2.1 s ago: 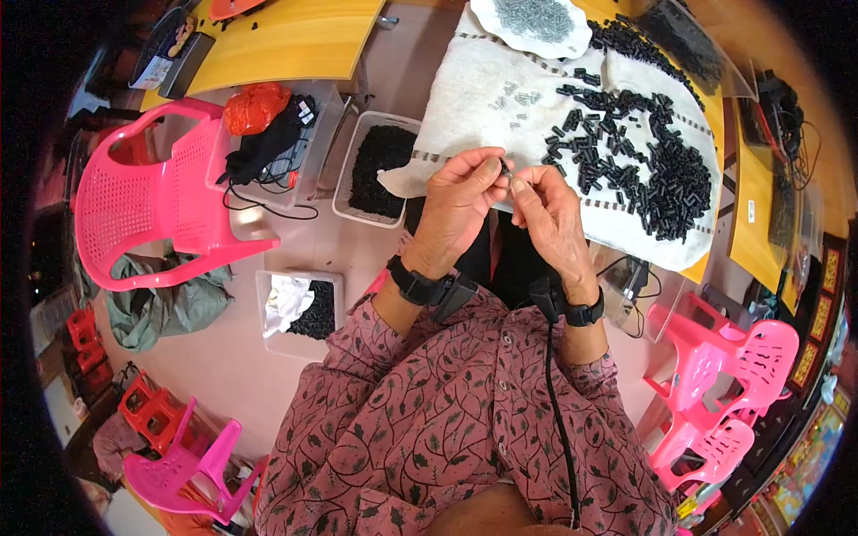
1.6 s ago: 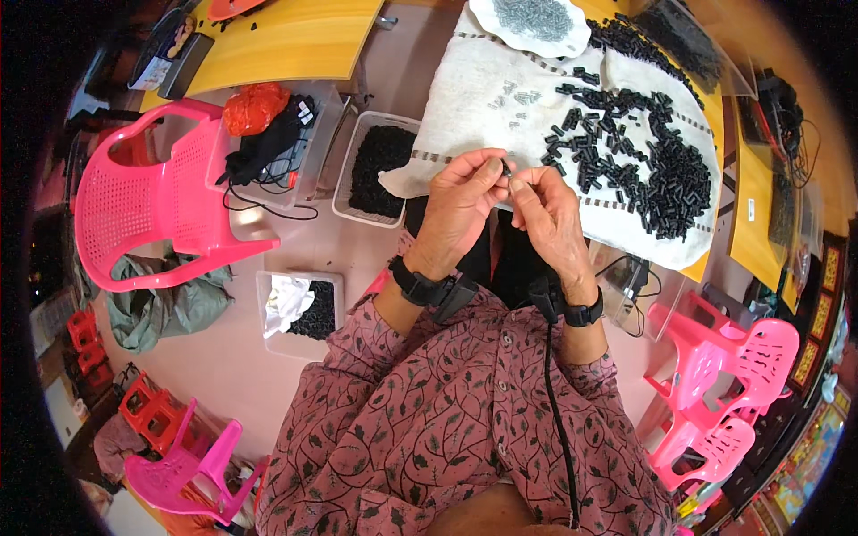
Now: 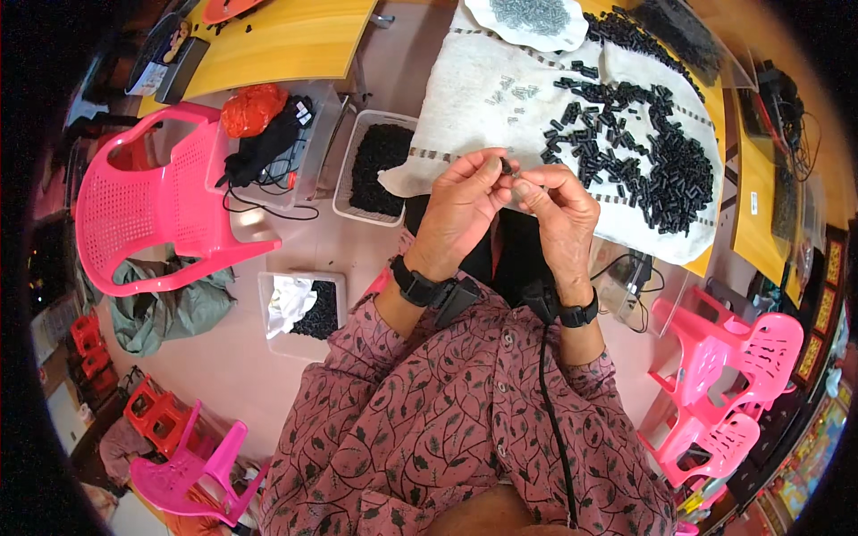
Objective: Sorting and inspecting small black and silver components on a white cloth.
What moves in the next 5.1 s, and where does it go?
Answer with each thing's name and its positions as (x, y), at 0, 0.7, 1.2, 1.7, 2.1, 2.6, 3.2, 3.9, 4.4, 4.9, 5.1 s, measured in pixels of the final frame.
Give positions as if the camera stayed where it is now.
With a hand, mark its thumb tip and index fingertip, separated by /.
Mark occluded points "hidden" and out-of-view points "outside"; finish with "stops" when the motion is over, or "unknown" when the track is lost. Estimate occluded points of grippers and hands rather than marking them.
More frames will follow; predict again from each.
small black plastic clip: (507, 166) (515, 169) (520, 173) (519, 175) (520, 176) (522, 180) (511, 180) (499, 171) (502, 172) (508, 171) (509, 171)
left hand: (488, 163)/(502, 152) (506, 179)/(514, 154) (510, 179)/(516, 158) (508, 181)/(516, 160) (504, 177)/(515, 157) (509, 179)/(518, 162) (498, 175)/(514, 164) (486, 170)/(498, 154) (490, 172)/(502, 155) stops
right hand: (520, 186)/(523, 179) (532, 183)/(535, 177) (535, 182)/(537, 174) (529, 185)/(532, 172) (530, 187)/(533, 166) (528, 190)/(530, 172) (518, 190)/(519, 181) (545, 184)/(539, 171) (543, 195)/(542, 183) (530, 198)/(537, 188) (521, 197)/(532, 191)

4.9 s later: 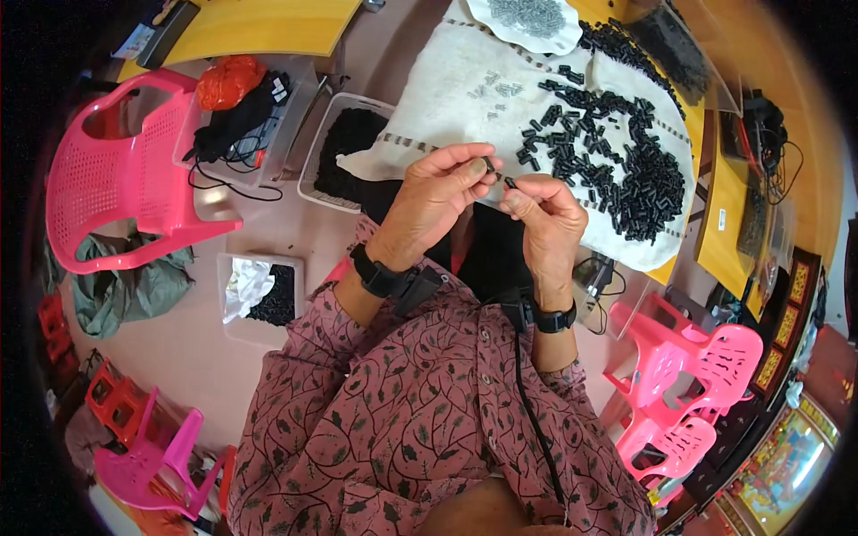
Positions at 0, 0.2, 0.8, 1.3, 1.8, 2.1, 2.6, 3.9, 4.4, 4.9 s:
small black plastic clip: (489, 165) (490, 165) (489, 165) (492, 168) (494, 172) (486, 169) (493, 175) (506, 175) hidden hidden
left hand: (474, 164)/(490, 148) (473, 164)/(490, 148) (470, 163)/(486, 148) (474, 167)/(489, 152) (477, 169)/(493, 157) (475, 163)/(488, 150) (477, 171)/(493, 157) (497, 190)/(505, 158) (476, 156)/(485, 136) (340, 113)/(340, 111)
right hand: (509, 194)/(517, 185) (500, 192)/(512, 187) (493, 182)/(504, 181) (494, 181)/(505, 180) (492, 187)/(502, 186) (485, 187)/(493, 179) (491, 191)/(502, 186) (496, 191)/(513, 174) (503, 185)/(512, 158) (520, 189)/(520, 180)

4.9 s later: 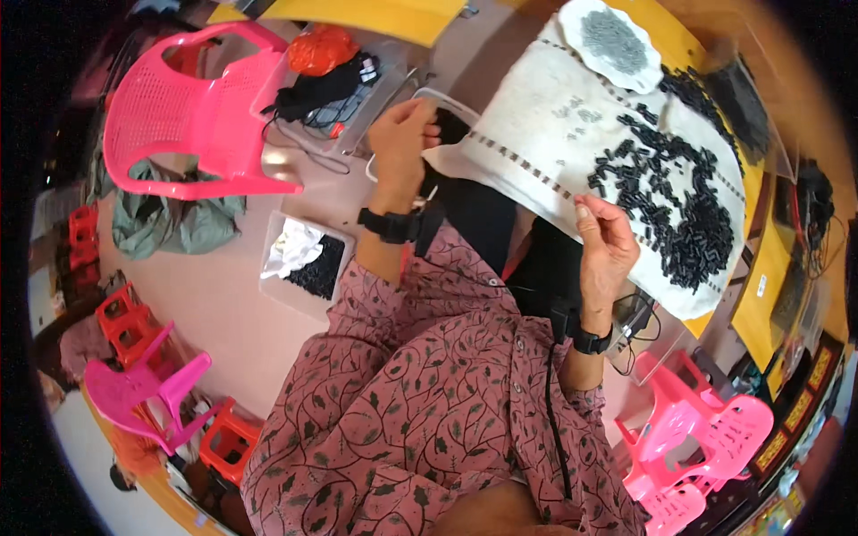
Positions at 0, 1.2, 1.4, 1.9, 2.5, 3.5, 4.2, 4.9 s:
left hand: (425, 104)/(424, 104) (554, 165)/(554, 154) (581, 181)/(580, 170) (595, 252)/(612, 227) (600, 255)/(610, 241) (610, 250)/(609, 247) stops
right hand: (581, 208)/(583, 200) (655, 246)/(656, 240) (682, 257)/(686, 251) (703, 284)/(712, 280) (721, 261)/(718, 264) (714, 270)/(717, 269) (688, 267)/(728, 255) (716, 198)/(726, 190)

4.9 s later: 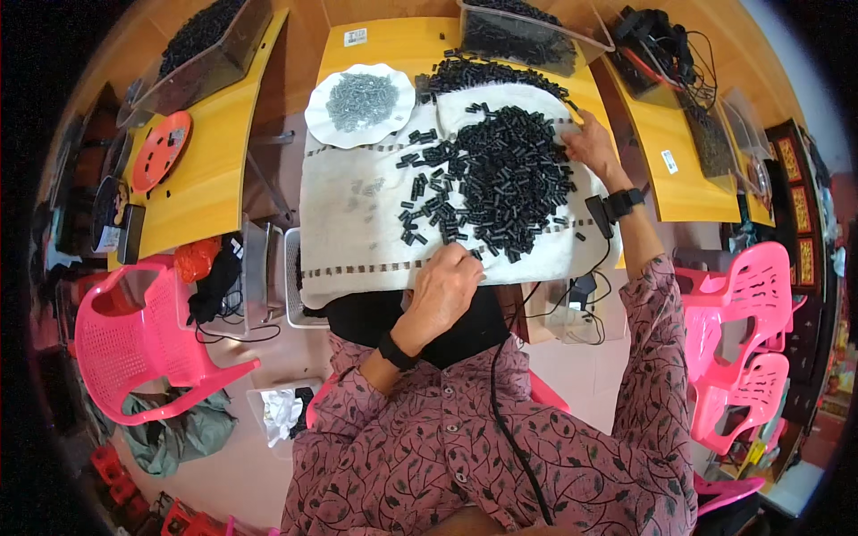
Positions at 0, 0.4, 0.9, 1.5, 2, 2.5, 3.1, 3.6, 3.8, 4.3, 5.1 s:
left hand: (480, 274)/(478, 270) (476, 267)/(474, 262) (464, 188)/(471, 148) (476, 148)/(473, 135) (476, 85)/(462, 80) (504, 81)/(486, 85) (499, 117)/(493, 115) (484, 57)/(472, 70) (490, 7)/(476, 25) (484, 15)/(483, 19) (482, 30)/(486, 38)
right hand: (566, 136)/(573, 119) (575, 153)/(574, 141) (570, 211)/(563, 198) (580, 163)/(584, 163) (587, 145)/(590, 133) (562, 154)/(567, 142) (577, 148)/(580, 136) (570, 142)/(571, 135) (574, 147)/(576, 146) (570, 139)/(573, 133) (578, 92)/(580, 86)

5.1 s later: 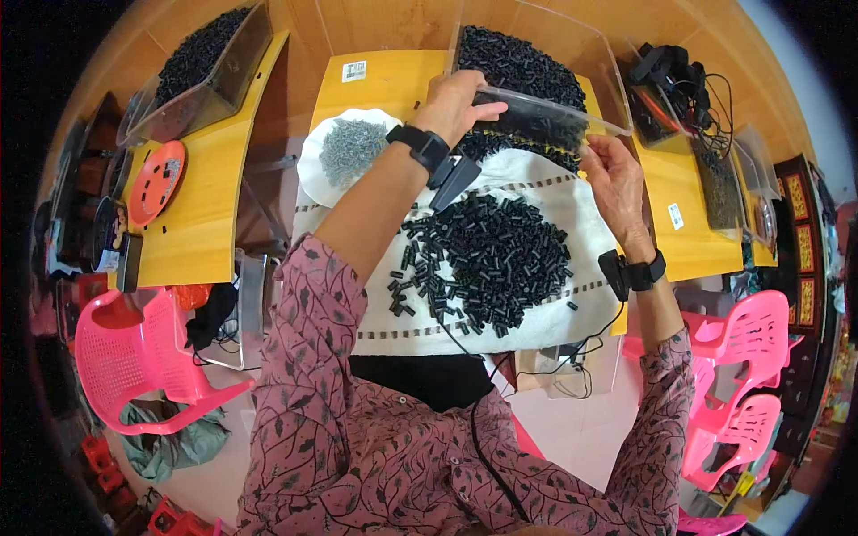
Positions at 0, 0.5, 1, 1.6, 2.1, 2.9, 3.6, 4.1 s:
clear plastic bin of black parts: (530, 80) (524, 70) (516, 75) (526, 74) (528, 79) (520, 123) (540, 162) (541, 160)
left hand: (483, 73)/(487, 81) (481, 117)/(474, 101) (488, 134)/(469, 102) (479, 141)/(470, 108) (479, 141)/(462, 110) (480, 133)/(472, 106) (479, 118)/(483, 109) (482, 114)/(489, 103)
right hand: (584, 149)/(587, 140) (563, 124)/(578, 111) (541, 115)/(585, 81) (514, 116)/(568, 70) (492, 102)/(549, 57) (522, 105)/(537, 84) (475, 305)/(466, 293) (484, 311)/(470, 300)

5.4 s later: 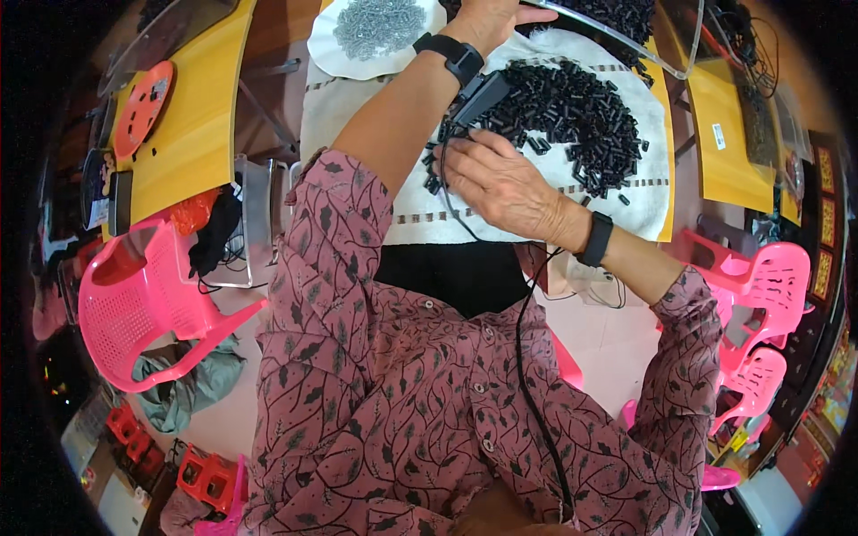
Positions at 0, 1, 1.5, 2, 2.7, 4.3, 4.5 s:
clear plastic bin of black parts: (603, 20) (600, 16) (598, 12) outside outside outside (594, 4)
handful of black plastic parts: hidden hidden hidden hidden hidden (590, 37) (531, 145)
right hand: (469, 188)/(446, 164) (551, 121)/(544, 105) (522, 141)/(503, 118) (551, 145)/(530, 123) outside (576, 50)/(573, 30) (525, 151)/(518, 133)

